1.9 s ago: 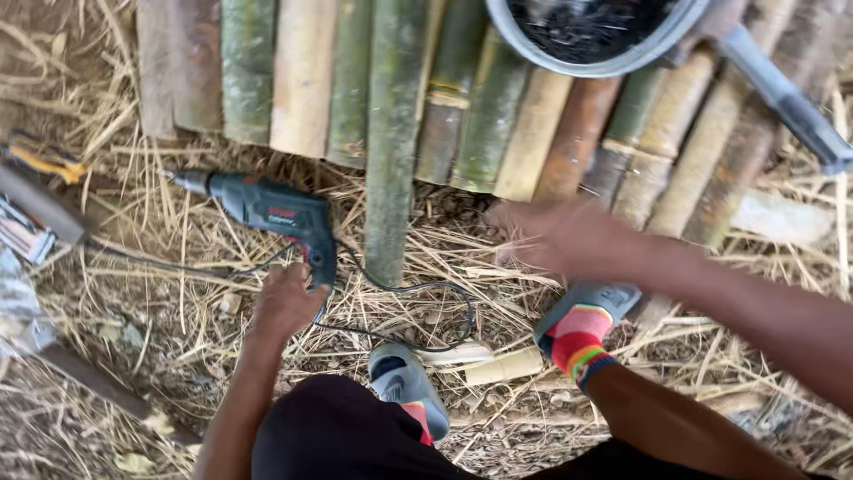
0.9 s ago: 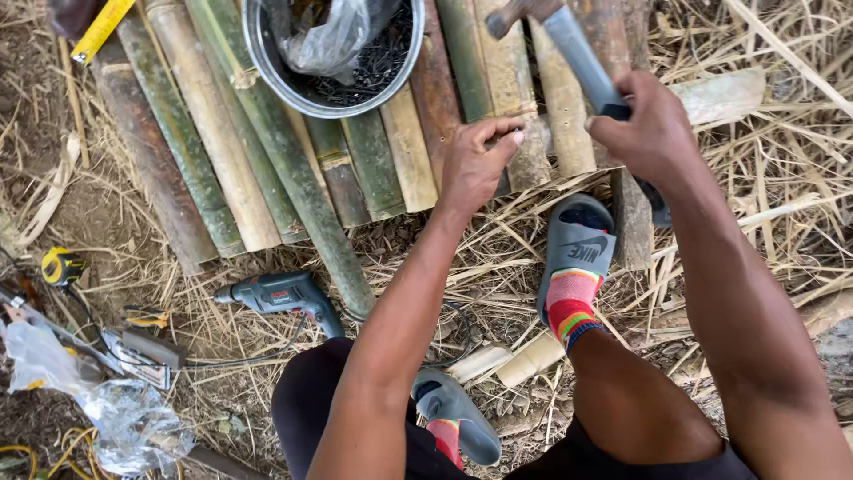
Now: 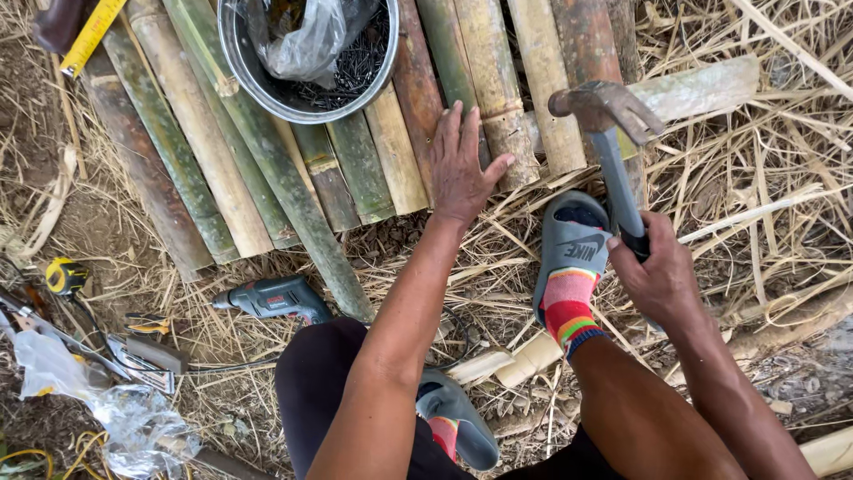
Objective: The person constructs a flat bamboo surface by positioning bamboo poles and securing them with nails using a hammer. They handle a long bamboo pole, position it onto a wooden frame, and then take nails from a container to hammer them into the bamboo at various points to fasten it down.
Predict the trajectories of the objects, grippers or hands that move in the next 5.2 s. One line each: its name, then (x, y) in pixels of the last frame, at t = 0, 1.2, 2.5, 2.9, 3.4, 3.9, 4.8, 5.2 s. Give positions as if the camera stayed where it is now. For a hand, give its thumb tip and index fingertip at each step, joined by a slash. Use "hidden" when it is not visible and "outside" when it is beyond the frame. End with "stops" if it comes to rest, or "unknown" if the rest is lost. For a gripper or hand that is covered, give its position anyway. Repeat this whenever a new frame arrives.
claw hammer with grey and black handle: (617, 180) (590, 183) (629, 206) (581, 160) (588, 158) (594, 97) (573, 104) (584, 103)
long green split bamboo pole: (251, 131) (251, 131) (251, 131) (251, 131) (251, 131) (251, 131) (251, 131) (261, 169)
left hand: (514, 162)/(476, 112) (513, 186)/(463, 106) (513, 193)/(449, 112) (512, 189)/(446, 111) (510, 189)/(448, 111) (511, 190)/(446, 123) (451, 183)/(435, 159) (334, 242)/(305, 256)
right hand: (614, 247)/(632, 231) (593, 235)/(609, 222) (600, 235)/(619, 225) (593, 224)/(613, 218) (590, 218)/(610, 218) (587, 156)/(614, 154) (564, 174)/(589, 152) (577, 162)/(600, 144)

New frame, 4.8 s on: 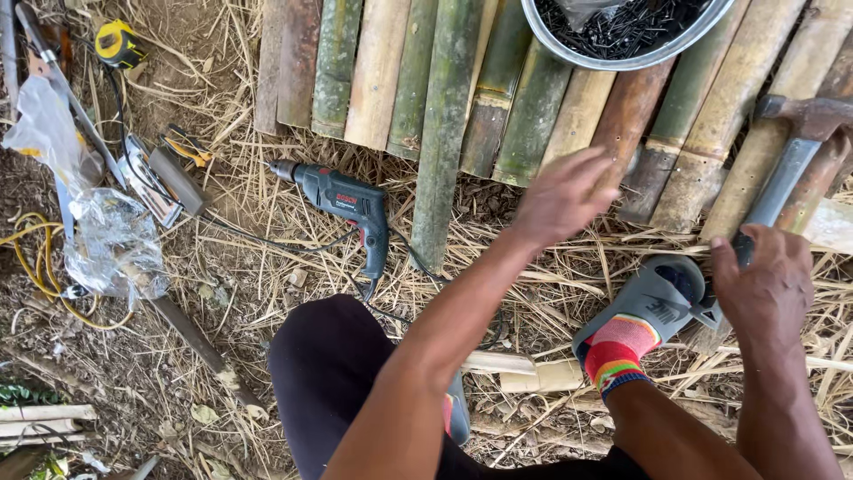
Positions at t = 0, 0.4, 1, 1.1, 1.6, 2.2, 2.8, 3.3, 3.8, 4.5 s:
claw hammer with grey and black handle: (777, 189) (782, 193) (779, 203) (779, 203) (779, 203) (779, 203) (779, 203) (779, 203) (774, 208) (661, 306)
long green split bamboo pole: (445, 107) (457, 66) (463, 66) (462, 58) (457, 54) (454, 56) (431, 52) (387, 91) stops
left hand: (615, 192)/(608, 160) (452, 178)/(411, 173) (509, 200)/(499, 196) (531, 200)/(524, 194) (397, 73)/(424, 76) (451, 66)/(421, 83) (422, 28)/(424, 39) (378, 60)/(376, 62) (379, 52)/(371, 50) (376, 60)/(361, 56)
right hand: (716, 246)/(751, 239) (734, 242)/(764, 238) (594, 268)/(597, 265) (565, 270)/(572, 249) (594, 315)/(597, 308) (584, 290)/(616, 251) (594, 295)/(595, 253) (617, 281)/(635, 251) (720, 268)/(770, 266) (701, 368)/(713, 342)

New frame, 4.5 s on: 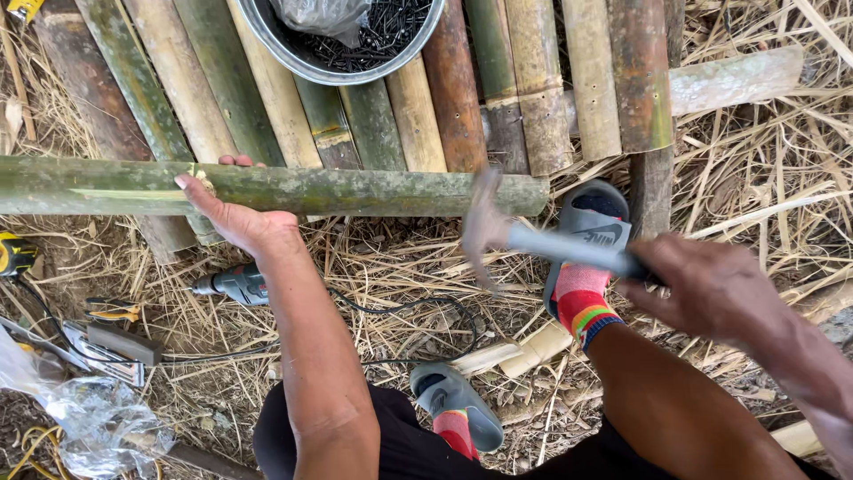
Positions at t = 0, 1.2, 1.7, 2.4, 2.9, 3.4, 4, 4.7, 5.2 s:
claw hammer with grey and black handle: (566, 248) (577, 290) (589, 233) (676, 197) (629, 202) (629, 187) (611, 181) (595, 167) (559, 161)
long green split bamboo pole: (227, 188) (225, 185) (221, 183) (185, 169) (217, 187) (290, 185) (444, 253) (406, 268) (379, 279)
left hand: (183, 178)/(188, 171) (171, 177)/(178, 166) (175, 175)/(182, 164) (134, 192)/(137, 104) (208, 253)/(206, 136) (366, 254)/(306, 100) (547, 291)/(474, 158) (485, 289)/(412, 183) (463, 293)/(396, 192)
right hand: (632, 284)/(633, 253) (645, 296)/(632, 272) (664, 275)/(671, 258) (708, 276)/(720, 265) (643, 268)/(643, 257) (637, 246)/(641, 253) (619, 237)/(627, 231) (608, 227)/(617, 199) (580, 224)/(592, 204)

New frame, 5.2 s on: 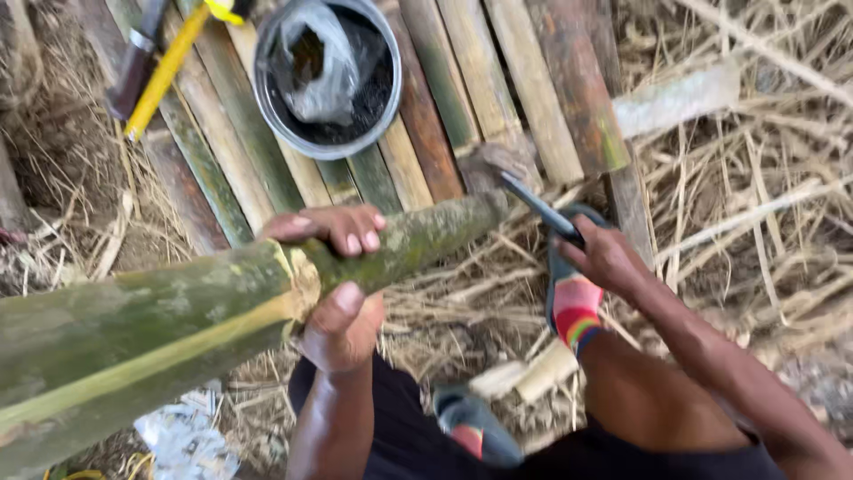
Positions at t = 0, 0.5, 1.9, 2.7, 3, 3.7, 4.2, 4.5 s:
claw hammer with grey and black handle: (533, 200) (576, 199) (583, 226) (586, 221) (586, 219) (589, 213) (562, 171) (567, 158)
long green split bamboo pole: (293, 283) (240, 291) (282, 252) stops
small dark nail: hidden hidden hidden hidden hidden (454, 160) (554, 246) (546, 243)
left hand: (355, 294)/(315, 236) (279, 288)/(246, 236) (356, 97)/(365, 82) (367, 102)/(368, 92) (369, 83)/(361, 89) (455, 163)/(437, 183) (553, 247)/(545, 255) (539, 244)/(546, 237)
right hand: (560, 253)/(572, 236) (590, 246)/(604, 241) (601, 275)/(616, 266) (604, 271)/(619, 267) (601, 270)/(616, 267) (593, 267)/(603, 269) (555, 249)/(561, 241) (555, 240)/(564, 230)

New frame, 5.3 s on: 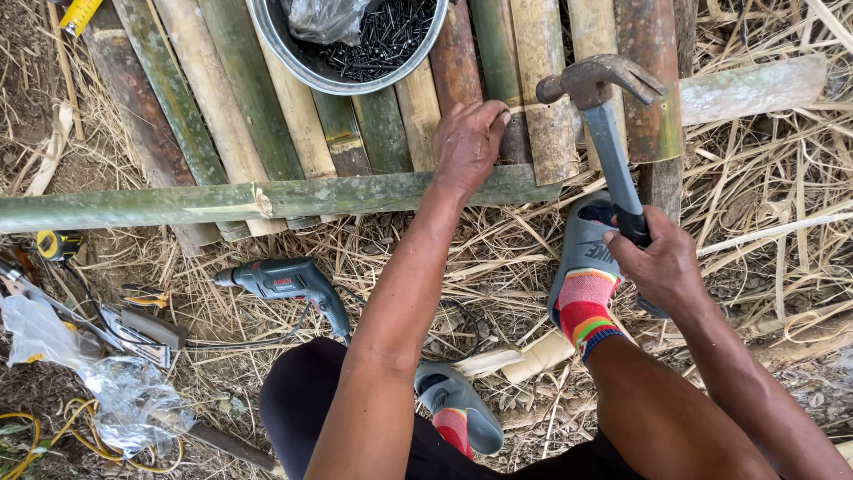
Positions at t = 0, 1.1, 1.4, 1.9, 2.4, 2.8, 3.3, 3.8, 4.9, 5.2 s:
claw hammer with grey and black handle: (610, 157) (581, 168) (599, 172) (615, 207) (615, 203) (616, 198) (590, 174) (576, 176) (579, 178) (564, 169)
long green split bamboo pole: (263, 200) (263, 200) (263, 200) (223, 224) (194, 236) (200, 223) (223, 267) (313, 287) (409, 297) (375, 297)
left hand: (510, 116)/(507, 114) (453, 232)/(448, 229) (277, 215)/(291, 215) (225, 218)/(218, 220) (161, 264)/(178, 196) (191, 275)/(211, 188) (231, 307)/(254, 232) (343, 351)/(332, 239) (453, 369)/(418, 223) (386, 353)/(369, 228)
right hand: (610, 235)/(623, 238) (600, 226)/(615, 208) (611, 232)/(629, 219) (626, 266)/(639, 263) (625, 264)/(639, 257) (629, 265)/(640, 258) (612, 238)/(628, 228) (601, 243)/(615, 228) (595, 236)/(611, 218) (585, 228)/(599, 207)

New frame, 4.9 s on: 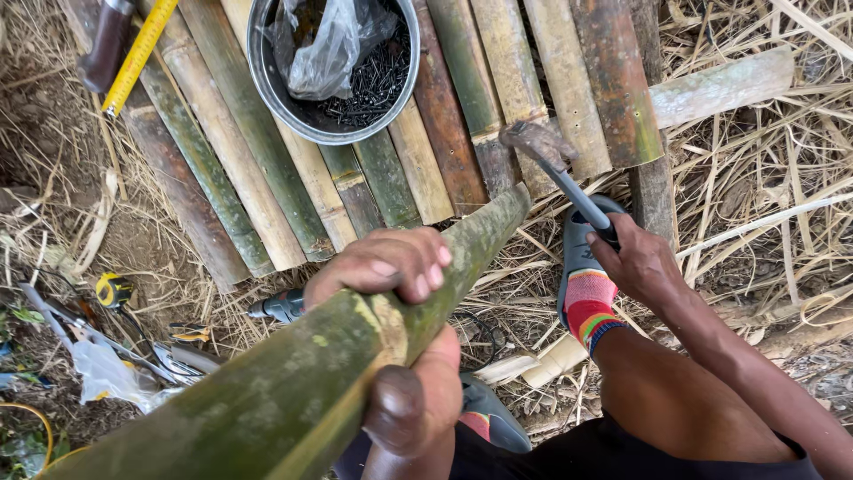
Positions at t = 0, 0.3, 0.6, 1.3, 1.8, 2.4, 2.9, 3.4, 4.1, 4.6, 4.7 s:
claw hammer with grey and black handle: (570, 187) (554, 180) (567, 186) (557, 179) (562, 197) (548, 179) (550, 177) (638, 169) (594, 189) (607, 189) (611, 186)
long green split bamboo pole: (360, 340) (337, 341) (311, 342) (397, 331) (397, 322) (373, 304) (322, 308) (268, 331) (225, 321) (311, 288) (327, 281)
left hand: (394, 388)/(383, 273) (354, 378)/(348, 279) (320, 378)/(318, 282) (454, 376)/(417, 251) (447, 368)/(407, 242) (421, 349)/(396, 246) (372, 347)/(362, 255) (306, 358)/(311, 283) (215, 336)/(230, 288) (371, 318)/(364, 224) (394, 311)/(384, 222)
right hand: (592, 240)/(606, 222) (581, 233)/(593, 212) (590, 235)/(604, 215) (585, 233)/(595, 209) (589, 228)/(596, 213) (576, 227)/(587, 204) (578, 222)/(593, 220) (592, 219)/(607, 200) (623, 237)/(644, 232) (624, 249)/(642, 230) (627, 251)/(645, 230)

